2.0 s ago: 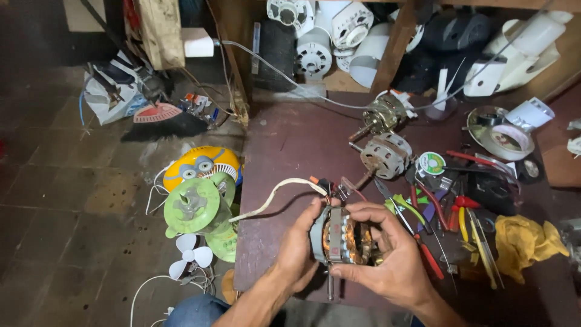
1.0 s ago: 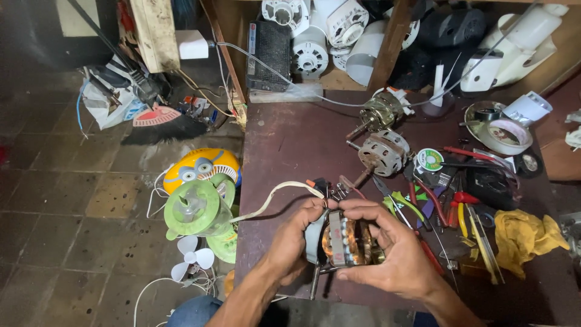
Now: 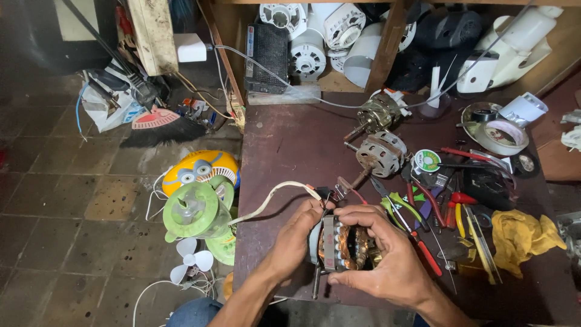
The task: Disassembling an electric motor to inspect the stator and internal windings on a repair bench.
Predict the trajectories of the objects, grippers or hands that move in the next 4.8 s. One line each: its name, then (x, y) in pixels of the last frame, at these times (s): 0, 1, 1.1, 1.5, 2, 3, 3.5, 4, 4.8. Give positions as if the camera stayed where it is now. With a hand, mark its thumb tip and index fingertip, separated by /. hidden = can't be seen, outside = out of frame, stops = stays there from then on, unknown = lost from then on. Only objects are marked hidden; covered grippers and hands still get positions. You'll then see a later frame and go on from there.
left hand: (318, 210)/(336, 206) (318, 211)/(333, 215) (318, 212)/(333, 214) (318, 211)/(334, 213) (318, 212)/(334, 217) (315, 212)/(330, 220) (315, 210)/(332, 218) (333, 219)/(333, 216) (317, 200)/(343, 211)
right hand: (330, 280)/(340, 223) (329, 283)/(338, 224) (328, 282)/(338, 223) (329, 282)/(338, 222) (330, 283)/(339, 224) (326, 283)/(336, 226) (324, 279)/(335, 223) (325, 275)/(336, 214) (339, 266)/(341, 208)

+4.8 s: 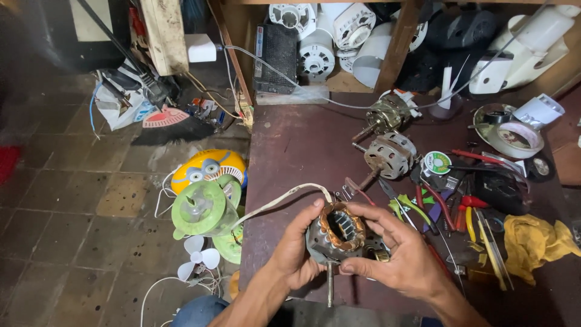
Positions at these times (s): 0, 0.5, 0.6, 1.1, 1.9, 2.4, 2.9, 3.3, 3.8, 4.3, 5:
motor stator with copper windings and white cord: (336, 234) (335, 234) (336, 233) (338, 235) (337, 238) (338, 239) (333, 228) (331, 229) (334, 230) (317, 218) (344, 239)
left hand: (324, 199)/(351, 211) (323, 202)/(349, 207) (323, 200)/(350, 207) (328, 202)/(349, 213) (328, 210)/(344, 215) (329, 214)/(349, 214) (351, 239)/(325, 201) (353, 243)/(323, 199) (333, 224)/(334, 199) (293, 195)/(343, 203) (324, 210)/(353, 208)
right hand: (345, 266)/(348, 207) (346, 267)/(349, 209) (347, 265)/(348, 205) (347, 262)/(347, 211) (345, 270)/(354, 229) (347, 272)/(351, 223) (345, 272)/(349, 204) (341, 270)/(350, 205) (339, 272)/(359, 205) (362, 245)/(351, 205) (362, 282)/(357, 198)

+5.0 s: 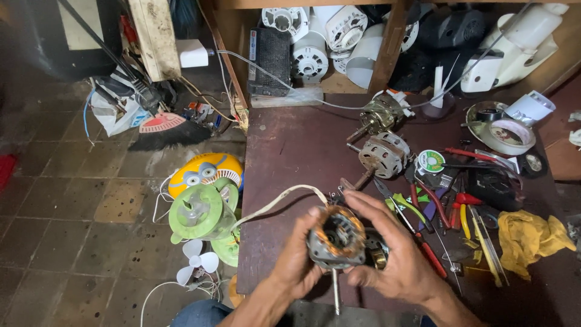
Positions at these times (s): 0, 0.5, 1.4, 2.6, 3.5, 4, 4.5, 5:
motor stator with copper windings and white cord: (337, 238) (343, 252) (315, 229) (299, 220) (342, 252) (344, 255) (342, 257) (331, 257)
left hand: (317, 210)/(346, 208) (331, 220)/(345, 219) (304, 217)/(334, 208) (281, 204)/(314, 193) (340, 247)/(350, 219) (346, 247)/(356, 226) (346, 249)/(352, 229) (321, 259)/(347, 213)
right hand: (354, 279)/(349, 197) (335, 280)/(334, 215) (399, 222)/(413, 170) (367, 257)/(365, 212) (316, 314)/(351, 238) (318, 293)/(351, 235) (315, 295)/(359, 234) (373, 249)/(362, 225)

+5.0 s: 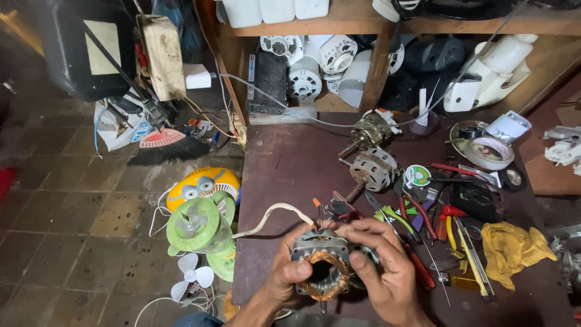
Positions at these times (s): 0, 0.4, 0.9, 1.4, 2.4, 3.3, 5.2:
motor stator with copper windings and white cord: (321, 264) (326, 269) (319, 259) (336, 271) (280, 216) (250, 209) (243, 199)
left hand: (311, 265)/(336, 223) (322, 276)/(339, 229) (308, 248)/(337, 224) (342, 262)/(347, 251) (273, 205)/(281, 191) (230, 194)/(251, 190) (224, 179)/(240, 187)
right hand: (360, 257)/(350, 234) (355, 259)/(349, 248) (353, 275)/(356, 228) (315, 306)/(335, 246) (332, 196)/(324, 188) (246, 93)/(290, 87) unknown

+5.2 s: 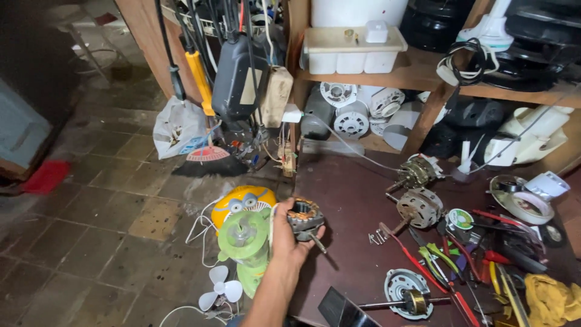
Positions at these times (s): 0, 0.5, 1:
motor stator with copper windings and white cord: (304, 218) (304, 219) (319, 224)
left hand: (292, 197)/(300, 207) (294, 198)/(304, 208) (310, 205)/(316, 212)

